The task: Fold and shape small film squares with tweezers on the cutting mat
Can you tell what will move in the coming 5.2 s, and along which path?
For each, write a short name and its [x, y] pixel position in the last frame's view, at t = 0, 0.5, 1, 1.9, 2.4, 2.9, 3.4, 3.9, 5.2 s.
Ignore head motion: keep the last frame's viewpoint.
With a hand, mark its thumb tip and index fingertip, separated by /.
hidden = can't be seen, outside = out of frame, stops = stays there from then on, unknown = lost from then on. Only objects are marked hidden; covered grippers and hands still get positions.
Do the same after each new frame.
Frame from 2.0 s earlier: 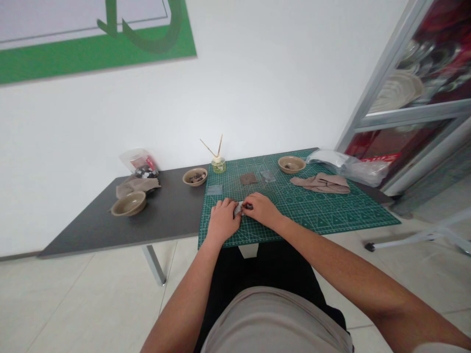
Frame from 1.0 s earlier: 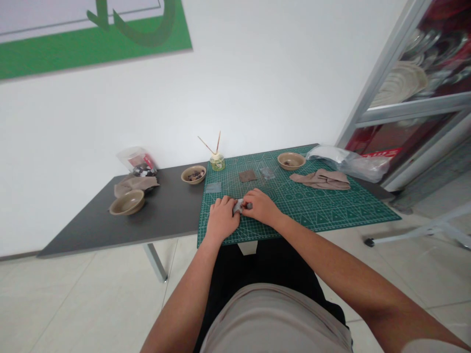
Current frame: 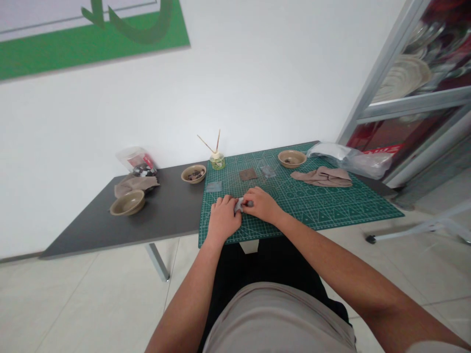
small dark stick: [249, 203] [248, 201] [249, 201] [248, 200] [249, 203] [249, 203] [248, 203] [248, 204] [256, 191]
right hand: [242, 207]/[245, 208] [243, 205]/[246, 206] [243, 204]/[246, 205] [244, 204]/[246, 205] [243, 209]/[247, 209] [243, 207]/[246, 206] [242, 206]/[245, 206] [242, 207]/[245, 207] [252, 192]/[253, 192]

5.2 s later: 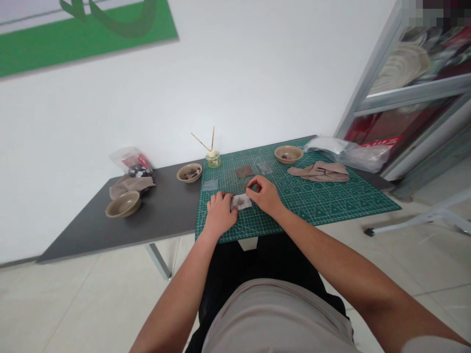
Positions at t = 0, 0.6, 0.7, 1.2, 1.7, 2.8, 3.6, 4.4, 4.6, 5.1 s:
gray-blue film square: [241, 201] [234, 196] [234, 197] [221, 178] [228, 182] stops
gray-blue film square: [210, 184] [210, 184] [210, 184] hidden hidden [210, 185] [232, 201] [239, 204] [238, 204] [243, 189]
small dark stick: [252, 188] [254, 185] [254, 185] [253, 186] [253, 188] [252, 187] [251, 185] [237, 196] [222, 193] [226, 195]
left hand: [235, 208]/[234, 197] [228, 201]/[226, 194] [229, 203]/[227, 197] [219, 181]/[223, 179] [226, 189]/[225, 177] [205, 189]/[205, 182] [222, 202]/[227, 201] [233, 199]/[233, 198] [224, 193]/[222, 195] [229, 197]/[228, 198]
right hand: [248, 190]/[249, 189] [250, 187]/[251, 186] [250, 187]/[251, 186] [247, 189]/[249, 187] [247, 189]/[248, 186] [247, 190]/[248, 187] [248, 190]/[247, 183] [237, 204]/[236, 195] [237, 212]/[239, 198] [244, 193]/[244, 193]

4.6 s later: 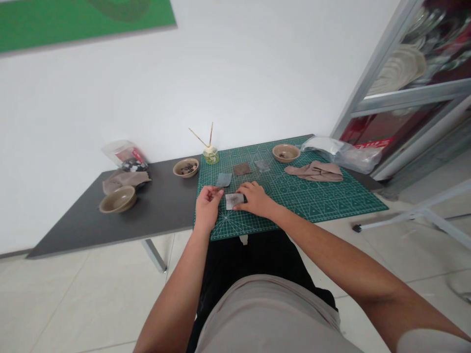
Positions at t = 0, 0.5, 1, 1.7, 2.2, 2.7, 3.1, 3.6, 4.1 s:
gray-blue film square: [235, 201] [240, 187] [233, 191] [228, 191] [229, 190] [232, 191] [233, 192] [232, 192] [236, 189]
left hand: [222, 191]/[219, 192] [227, 194]/[225, 195] [230, 193]/[229, 196] [227, 192]/[227, 198] [229, 193]/[227, 197] [230, 193]/[228, 195] [229, 192]/[227, 195] [229, 193]/[227, 194] [228, 191]/[223, 190]
right hand: [234, 209]/[236, 195] [241, 191]/[241, 191] [235, 195]/[227, 187] [235, 198]/[224, 187] [235, 197]/[226, 186] [236, 197]/[227, 184] [236, 197]/[227, 184] [236, 198]/[226, 185] [239, 194]/[231, 182]

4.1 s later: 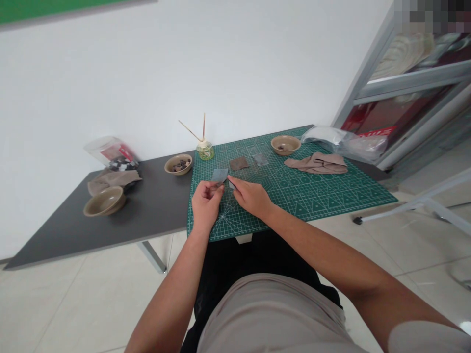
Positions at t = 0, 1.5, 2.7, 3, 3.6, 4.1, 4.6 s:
right hand: [235, 190]/[227, 177] [230, 196]/[219, 186] [232, 194]/[221, 182] [232, 195]/[220, 182] [232, 196]/[216, 189] stops

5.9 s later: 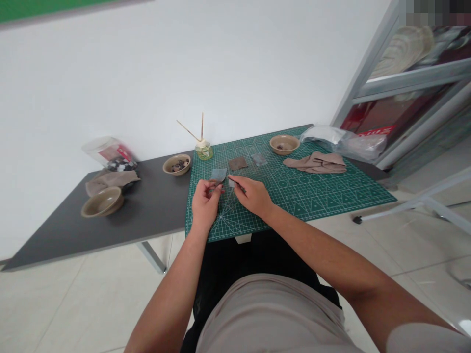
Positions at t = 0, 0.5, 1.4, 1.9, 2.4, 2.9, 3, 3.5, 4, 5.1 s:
left hand: [221, 187]/[216, 189] [227, 190]/[224, 183] [225, 190]/[228, 186] stops
right hand: [236, 186]/[226, 177] [236, 182]/[232, 179] [229, 189]/[226, 187] [228, 191]/[231, 191] [228, 191]/[231, 193] [228, 192]/[229, 193] [227, 192]/[230, 193] [228, 194]/[233, 195] stops

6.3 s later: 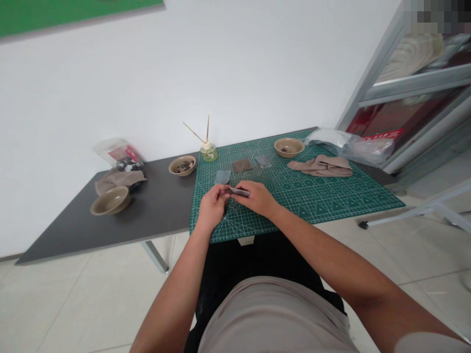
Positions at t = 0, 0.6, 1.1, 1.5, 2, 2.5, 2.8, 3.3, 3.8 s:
left hand: [227, 195]/[231, 190] [229, 190]/[230, 189] [232, 194]/[229, 192] [231, 196]/[225, 193] [231, 196]/[222, 194] stops

